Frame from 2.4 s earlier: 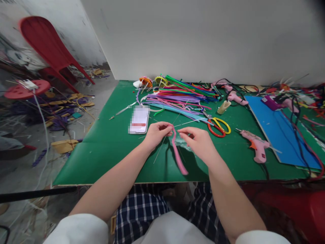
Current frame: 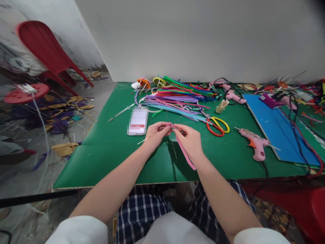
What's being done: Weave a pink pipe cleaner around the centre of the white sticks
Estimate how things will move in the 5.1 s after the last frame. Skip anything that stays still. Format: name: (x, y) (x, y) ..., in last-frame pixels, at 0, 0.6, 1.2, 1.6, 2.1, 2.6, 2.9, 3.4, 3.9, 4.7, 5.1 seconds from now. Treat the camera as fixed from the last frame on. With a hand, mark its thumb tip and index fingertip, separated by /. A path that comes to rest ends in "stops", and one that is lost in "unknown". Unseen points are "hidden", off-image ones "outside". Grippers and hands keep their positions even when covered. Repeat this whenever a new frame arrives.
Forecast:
pink pipe cleaner: (180, 146) (181, 146) (181, 140) (189, 127) (191, 122) (180, 116) (180, 125) (190, 142) (189, 141) (189, 132) (186, 132)
bunch of thin white sticks: (170, 129) (169, 129) (170, 131) (171, 131) (172, 133) (172, 140) (176, 150) (177, 160) (178, 159) (173, 153) (170, 148)
left hand: (172, 126)/(171, 124) (172, 126)/(171, 125) (173, 128)/(171, 127) (174, 129)/(172, 128) (175, 133)/(174, 131) (177, 137)/(174, 136) (178, 152)/(177, 150) (179, 163)/(181, 161) (179, 162)/(181, 160) (175, 154)/(175, 151) (171, 145)/(169, 144)
right hand: (176, 130)/(172, 125) (173, 132)/(169, 128) (176, 132)/(172, 130) (175, 133)/(173, 133) (175, 131)/(174, 134) (191, 130)/(194, 138) (221, 119)/(216, 115) (200, 135)/(194, 126) (201, 140)/(194, 128) (209, 125)/(206, 126) (201, 122)/(200, 124)

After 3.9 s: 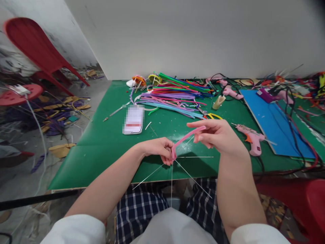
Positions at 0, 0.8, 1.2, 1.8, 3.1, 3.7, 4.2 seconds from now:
pink pipe cleaner: (183, 139) (183, 129) (180, 129) (177, 130) (172, 134) (170, 130) (170, 130)
bunch of thin white sticks: (173, 157) (167, 152) (163, 146) (170, 142) (170, 138) (167, 133) (167, 132)
left hand: (174, 160)/(176, 158) (169, 152)/(169, 149) (164, 144)/(162, 142) (171, 141)/(171, 140) (171, 135)/(169, 133) (170, 130)/(168, 129) (171, 129)/(169, 129)
right hand: (194, 137)/(187, 126) (202, 122)/(199, 122) (196, 119)/(194, 121) (185, 125)/(179, 121) (175, 132)/(173, 134) (172, 131)/(171, 130) (171, 130)/(171, 129)

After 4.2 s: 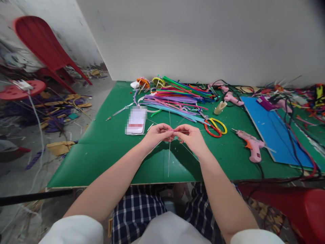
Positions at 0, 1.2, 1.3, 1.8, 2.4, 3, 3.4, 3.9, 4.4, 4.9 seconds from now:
pink pipe cleaner: (173, 133) (173, 132) (173, 132) (173, 130) (175, 136) (174, 136) (175, 136) (180, 136) (187, 136) (171, 137)
left hand: (174, 132)/(172, 131) (176, 131)/(173, 130) (176, 131)/(173, 130) (173, 135)/(175, 127) (173, 138)/(175, 133) (176, 139)/(172, 138) (176, 137)/(173, 136) (175, 137)/(172, 137) (176, 136)/(172, 136) (170, 128)/(167, 128)
right hand: (175, 133)/(174, 132) (173, 132)/(174, 132) (173, 132)/(174, 132) (176, 131)/(176, 131) (175, 137)/(176, 136) (175, 137)/(175, 137) (176, 136)/(175, 137) (187, 140)/(183, 139) (203, 136)/(202, 138) (175, 155)/(165, 155)

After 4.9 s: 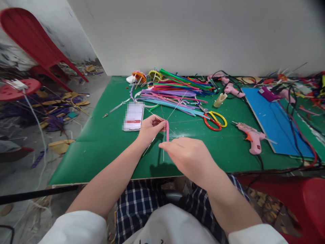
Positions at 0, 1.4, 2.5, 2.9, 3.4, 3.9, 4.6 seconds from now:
pink pipe cleaner: (168, 131) (185, 142) (171, 140) (169, 140) (174, 140) (182, 115) (183, 108)
bunch of thin white sticks: (165, 125) (178, 121) (175, 122) (175, 123) (176, 125) stops
left hand: (168, 122)/(164, 123) (179, 118)/(178, 117) (175, 120)/(174, 119) (175, 121)/(174, 119) (178, 123)/(176, 122) (178, 123)/(176, 122) (181, 126)/(178, 125)
right hand: (172, 150)/(161, 150) (181, 121)/(177, 121) (178, 125)/(172, 121) (179, 126)/(174, 122) (181, 127)/(175, 125) (179, 125)/(176, 126) (184, 125)/(183, 127)

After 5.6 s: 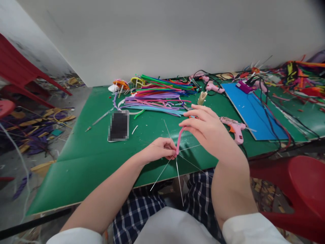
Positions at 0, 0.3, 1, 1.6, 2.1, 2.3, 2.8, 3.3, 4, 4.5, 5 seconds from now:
pink pipe cleaner: (179, 138) (186, 138) (179, 137) (169, 134) (168, 133) (168, 133) (180, 144) (184, 140) stops
bunch of thin white sticks: (176, 154) (176, 155) (174, 149) (169, 138) (168, 135) (167, 134) (164, 130) (166, 127) (163, 136) stops
left hand: (179, 153)/(177, 153) (179, 153)/(177, 152) (174, 147)/(171, 147) (169, 135)/(167, 134) (168, 134)/(166, 134) (168, 133)/(165, 133) (165, 130)/(163, 128) (158, 140)/(164, 119) (166, 136)/(167, 139) (165, 136)/(166, 140) (165, 134)/(166, 136)
right hand: (187, 126)/(180, 126) (200, 123)/(197, 125) (184, 131)/(183, 133) (171, 133)/(166, 131) (170, 133)/(169, 133) (170, 132)/(169, 133) (166, 130)/(165, 129) (168, 124)/(169, 124) (165, 135)/(163, 133) (165, 137)/(164, 135) (165, 135)/(166, 135)

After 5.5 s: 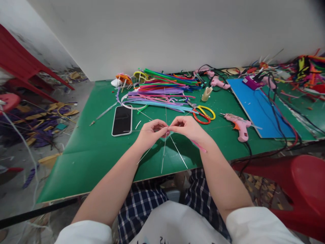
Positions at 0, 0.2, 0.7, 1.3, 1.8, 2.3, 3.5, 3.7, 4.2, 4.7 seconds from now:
pink pipe cleaner: (188, 137) (187, 137) (186, 135) (175, 127) (165, 130) (167, 130) (170, 135) (168, 127) (164, 125) (161, 122)
bunch of thin white sticks: (168, 130) (168, 129) (167, 128) (164, 128) (163, 127) (165, 130) (168, 137) (165, 132) (162, 126) (160, 123)
left hand: (170, 128)/(167, 128) (170, 128)/(167, 128) (170, 128)/(168, 127) (169, 127)/(166, 127) (167, 125)/(163, 125) (168, 131)/(167, 130) (170, 134)/(166, 134) (166, 129)/(162, 129) (163, 124)/(160, 125) (162, 120)/(159, 122)
right hand: (170, 128)/(170, 130) (169, 128)/(169, 129) (170, 128)/(171, 130) (183, 130)/(181, 131) (168, 136)/(168, 138) (169, 130)/(170, 134) (175, 134)/(175, 136) (173, 131)/(169, 127) (166, 126)/(164, 127) (163, 123)/(162, 125)

